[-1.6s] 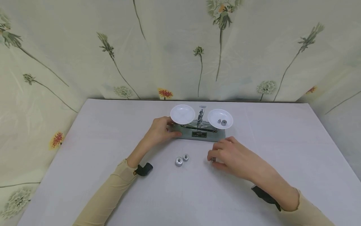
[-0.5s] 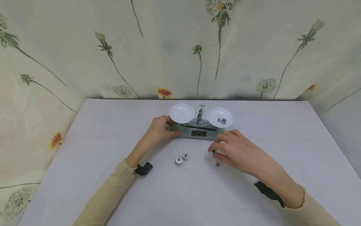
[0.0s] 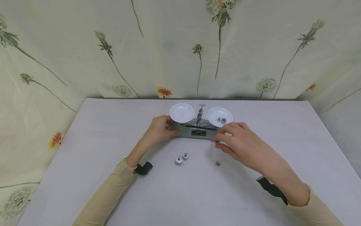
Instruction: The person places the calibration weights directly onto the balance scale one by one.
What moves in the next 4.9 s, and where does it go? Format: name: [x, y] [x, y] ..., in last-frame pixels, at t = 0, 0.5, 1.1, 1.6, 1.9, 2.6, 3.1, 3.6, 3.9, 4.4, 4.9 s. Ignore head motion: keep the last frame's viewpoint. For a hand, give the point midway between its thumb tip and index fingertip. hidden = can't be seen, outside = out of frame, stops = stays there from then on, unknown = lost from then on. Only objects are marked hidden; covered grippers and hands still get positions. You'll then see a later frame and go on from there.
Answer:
small metal calibration weight: [218, 142] [218, 139] [221, 130] [222, 125] [221, 124] [220, 123] [219, 123] [220, 122] hidden hidden hidden
right hand: [221, 145] [223, 141] [226, 133] [226, 128] [226, 127] [225, 125] [225, 124] [225, 124] [224, 123] [223, 127] [222, 131]

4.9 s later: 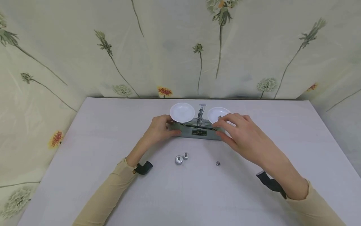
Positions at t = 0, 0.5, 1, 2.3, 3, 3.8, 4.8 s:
small metal calibration weight: [218, 163] [218, 163] [218, 163] [218, 163] [218, 163] [217, 161] [215, 155]
right hand: [223, 131] [222, 139] [221, 148] [221, 163] [223, 165] [222, 162] [221, 156]

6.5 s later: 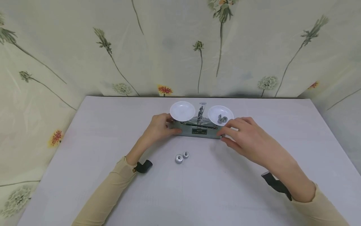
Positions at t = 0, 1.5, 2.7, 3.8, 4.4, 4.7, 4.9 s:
small metal calibration weight: [222, 136] [224, 122] [216, 116] stops
right hand: [227, 139] [229, 125] [220, 119] [220, 120] [221, 120] stops

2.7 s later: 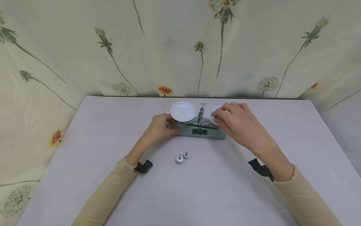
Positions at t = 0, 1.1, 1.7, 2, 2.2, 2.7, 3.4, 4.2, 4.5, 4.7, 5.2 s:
left hand: [186, 125] [186, 126] [186, 126] [186, 126] [186, 126] [186, 125] [186, 125] [184, 133] [184, 138] [186, 142] [188, 149]
right hand: [220, 119] [220, 120] [221, 120] [222, 120] [223, 119] [227, 116] [229, 117] [225, 127] stops

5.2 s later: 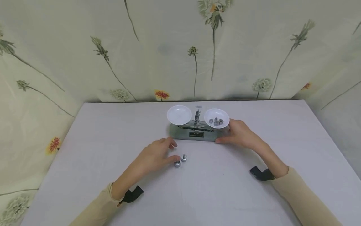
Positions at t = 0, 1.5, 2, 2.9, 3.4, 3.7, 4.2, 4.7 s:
large metal calibration weight: [177, 163] [177, 161] [177, 161] [174, 156] [174, 150] [174, 148] [173, 142] [173, 137]
left hand: [185, 152] [186, 162] [185, 162] [182, 157] [183, 151] [183, 149] [183, 145] [183, 139]

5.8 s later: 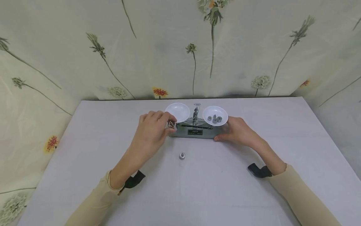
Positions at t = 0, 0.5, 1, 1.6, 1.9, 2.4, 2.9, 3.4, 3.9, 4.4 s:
large metal calibration weight: [171, 125] [172, 119] [172, 114] [174, 112] [174, 112] [173, 112] [174, 114] stops
left hand: [182, 127] [182, 122] [183, 116] [184, 114] [184, 114] stops

